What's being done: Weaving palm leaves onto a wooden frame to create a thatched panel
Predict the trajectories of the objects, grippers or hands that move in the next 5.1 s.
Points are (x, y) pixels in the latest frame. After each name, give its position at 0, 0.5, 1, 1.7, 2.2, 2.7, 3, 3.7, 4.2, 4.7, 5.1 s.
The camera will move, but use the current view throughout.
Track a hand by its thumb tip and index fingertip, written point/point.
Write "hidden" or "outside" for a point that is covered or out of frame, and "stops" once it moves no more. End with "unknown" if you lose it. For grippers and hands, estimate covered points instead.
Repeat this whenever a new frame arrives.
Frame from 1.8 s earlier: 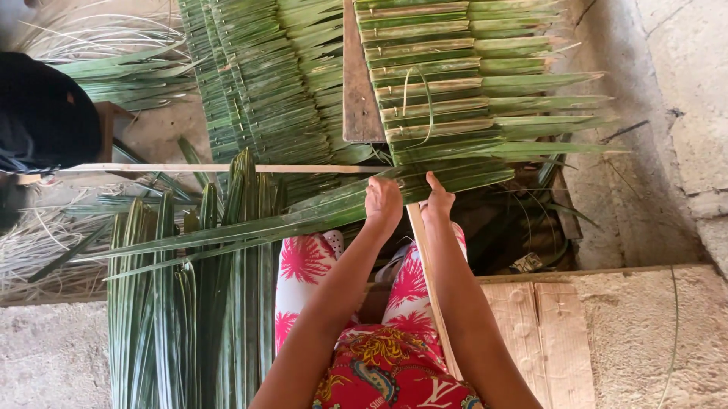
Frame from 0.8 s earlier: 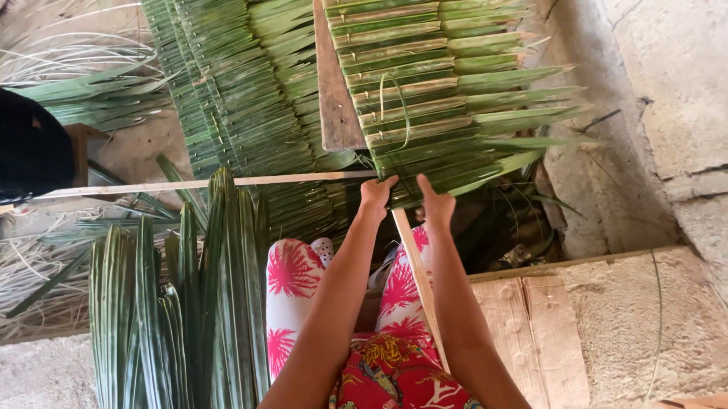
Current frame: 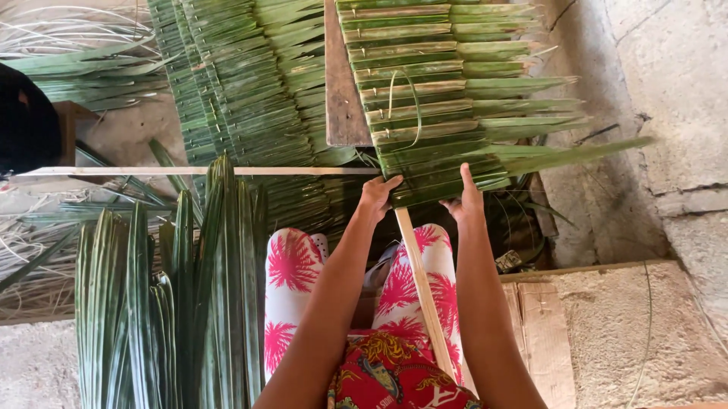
long green palm leaf: (432, 186) (428, 190) (426, 191) (424, 188) (423, 179) (426, 179) (428, 178) (428, 187) (453, 179) (452, 189) (451, 192)
thin green stitching strip: (415, 95) (415, 95) (415, 95) (415, 95) (415, 95) (415, 95) (415, 95) (415, 95) (415, 95) (432, 102) (428, 103)
left hand: (402, 176)/(393, 179) (404, 173)/(386, 179) (387, 167)/(383, 175) (379, 200)/(398, 210) (379, 197)/(411, 213) (383, 195)/(415, 213) (383, 167)/(383, 182) (400, 167)/(396, 173) (412, 165)/(402, 171) (409, 132)/(405, 133) (406, 111)/(399, 105)
right hand: (464, 159)/(460, 174) (455, 172)/(460, 177) (459, 182)/(464, 195) (459, 182)/(465, 198) (460, 169)/(469, 181) (459, 162)/(467, 172) (460, 158)/(467, 170) (438, 165)/(433, 181) (428, 170)/(427, 173) (426, 186)/(431, 184) (420, 179)/(429, 182)

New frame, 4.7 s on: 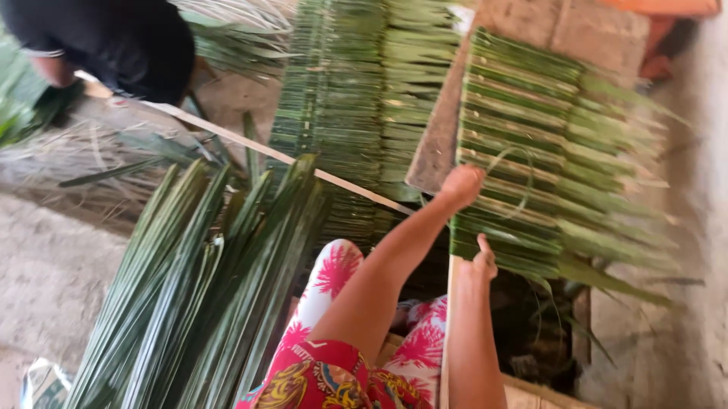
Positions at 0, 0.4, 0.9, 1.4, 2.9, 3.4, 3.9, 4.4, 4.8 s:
thatched palm panel on wooden slat: (526, 155) (527, 156) (528, 157) (526, 153) (529, 155) (520, 149) (516, 148) (516, 145) (513, 139)
thin green stitching strip: (530, 165) (524, 164) (529, 210) (506, 223) (491, 224) (484, 215) (482, 214) (481, 213) (474, 208)
left hand: (481, 181)/(477, 180) (487, 161)/(482, 152) (480, 212)/(473, 209) (471, 217)/(467, 216) (446, 235)/(446, 230) (446, 236)/(448, 236) (445, 234)/(450, 235) (442, 225)/(449, 219) (478, 218)/(475, 219)
right hand: (476, 236)/(481, 237) (474, 228)/(480, 235) (480, 223)/(477, 239) (477, 223)/(476, 233) (483, 225)/(486, 239) (479, 214)/(479, 231) (473, 217)/(475, 235) (475, 219)/(475, 234) (471, 227)/(467, 233)

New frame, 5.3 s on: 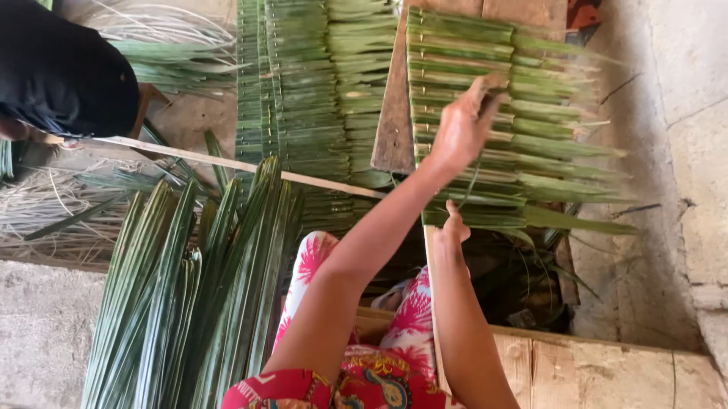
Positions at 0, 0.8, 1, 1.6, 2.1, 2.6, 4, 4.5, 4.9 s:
long green palm leaf: (478, 217) (475, 212) (475, 212) (474, 208) (483, 222) (490, 217) (488, 211) (490, 204) (482, 203)
thin green stitching strip: (478, 165) (451, 173) (455, 169) (454, 154) (433, 190) (377, 210) stops
long dark green palm leaf: hidden hidden hidden hidden hidden hidden (163, 355) (161, 367) (148, 374)
left hand: (502, 98)/(502, 78) (448, 163)/(439, 156) (440, 192)/(444, 183) (453, 216)/(458, 213) (452, 243)/(456, 233) (356, 260)/(346, 246) (192, 303)/(182, 301) (203, 332)/(182, 329) (178, 336)/(173, 335)
right hand: (451, 198)/(452, 208) (451, 193)/(454, 208) (451, 192)/(452, 209) (459, 200)/(458, 215) (462, 200)/(459, 213) (448, 206)/(459, 199) (482, 220)/(470, 212) (480, 216)/(472, 209) (474, 216)/(466, 209)

